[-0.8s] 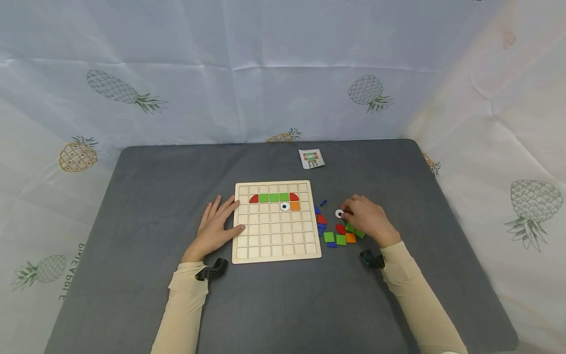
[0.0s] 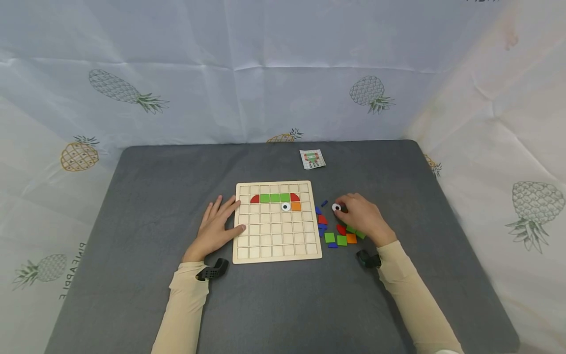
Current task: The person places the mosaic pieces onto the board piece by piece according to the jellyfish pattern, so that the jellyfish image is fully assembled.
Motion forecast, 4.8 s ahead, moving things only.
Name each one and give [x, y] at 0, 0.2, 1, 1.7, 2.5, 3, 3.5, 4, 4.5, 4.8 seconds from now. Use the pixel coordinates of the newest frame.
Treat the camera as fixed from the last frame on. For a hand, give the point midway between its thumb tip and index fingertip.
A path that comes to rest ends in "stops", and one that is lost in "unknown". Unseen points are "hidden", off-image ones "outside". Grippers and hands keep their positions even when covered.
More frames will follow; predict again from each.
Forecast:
white eye tile: [336, 207] [332, 201] [303, 190] [271, 196] [265, 206] stops
right hand: [336, 210] [332, 204] [301, 193] [269, 199] [263, 208] [262, 209] [263, 208] [264, 205] [262, 211] [264, 210]

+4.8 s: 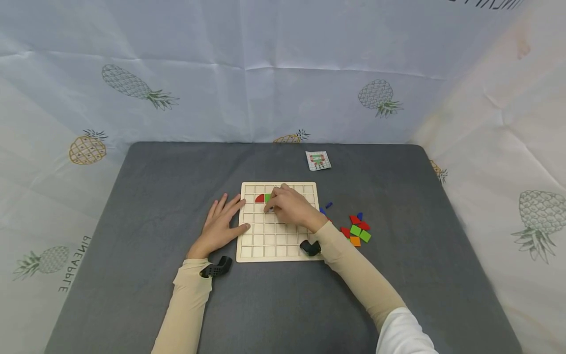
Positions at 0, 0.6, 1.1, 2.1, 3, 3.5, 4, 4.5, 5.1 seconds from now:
orange square tile: [356, 241] [356, 241] [356, 241] [356, 241] [356, 240] [355, 241] [359, 241] [344, 220] [309, 191]
right hand: [270, 210] [297, 202] [322, 201] [357, 215] [359, 243] [357, 246] [360, 245] [348, 223] [313, 192]

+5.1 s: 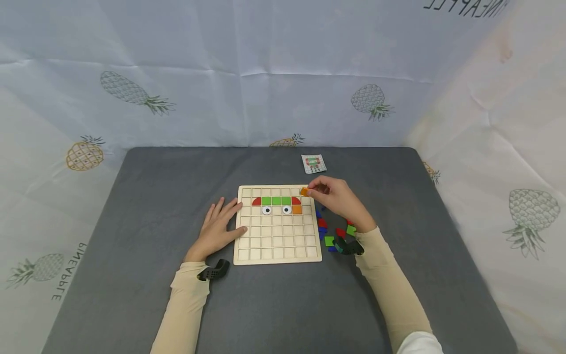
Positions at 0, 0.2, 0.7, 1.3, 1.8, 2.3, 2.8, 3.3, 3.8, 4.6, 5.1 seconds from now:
orange square tile: [304, 192] [293, 187] [273, 185] [256, 204] [255, 210] stops
right hand: [308, 193] [296, 187] [274, 185] [256, 202] [254, 208] [255, 209] [256, 201] [274, 207] [298, 203] [319, 210] [324, 221]

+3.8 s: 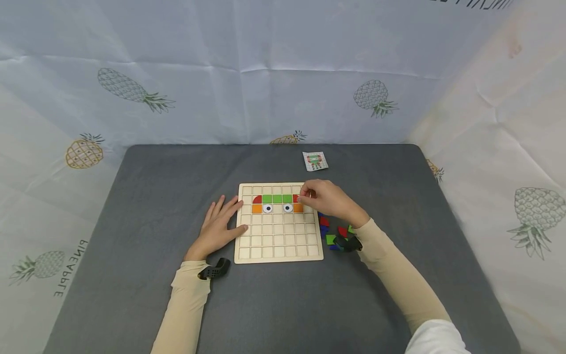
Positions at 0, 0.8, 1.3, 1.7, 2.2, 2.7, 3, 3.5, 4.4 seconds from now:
red quarter-circle tile: [325, 222] [325, 222] [325, 222] [323, 222] [324, 221] [323, 221] [324, 215] [317, 212] [301, 217]
right hand: [300, 202] [321, 209] [325, 220] [327, 223] [323, 226] [324, 226] [322, 219] [318, 213] [303, 216]

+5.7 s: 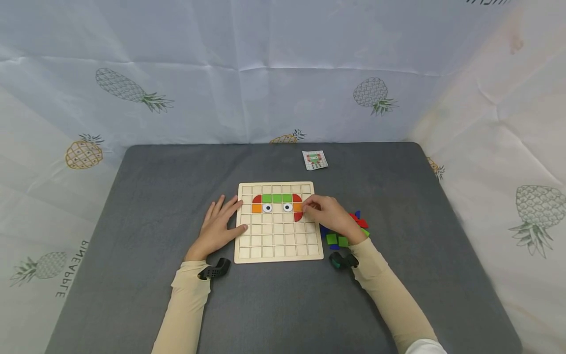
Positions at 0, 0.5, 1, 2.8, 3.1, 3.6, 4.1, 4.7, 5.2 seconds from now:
green square tile: hidden hidden [354, 227] [350, 224] [342, 219] [336, 215] [335, 213] [314, 190] [298, 196]
right hand: [302, 210] [318, 203] [336, 202] [350, 228] [343, 223] [337, 218] [336, 213] [318, 190] [301, 195]

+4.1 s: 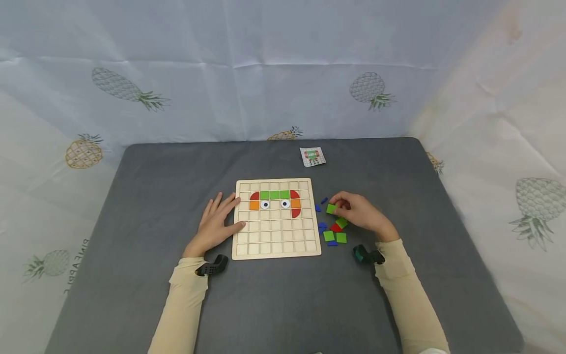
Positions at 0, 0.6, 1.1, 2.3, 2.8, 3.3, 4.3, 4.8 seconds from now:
green square tile: [332, 209] [310, 186] [294, 193] [285, 215] stops
right hand: [333, 210] [314, 187] [298, 192] [286, 213] [287, 213] [299, 210] [315, 235] [320, 214]

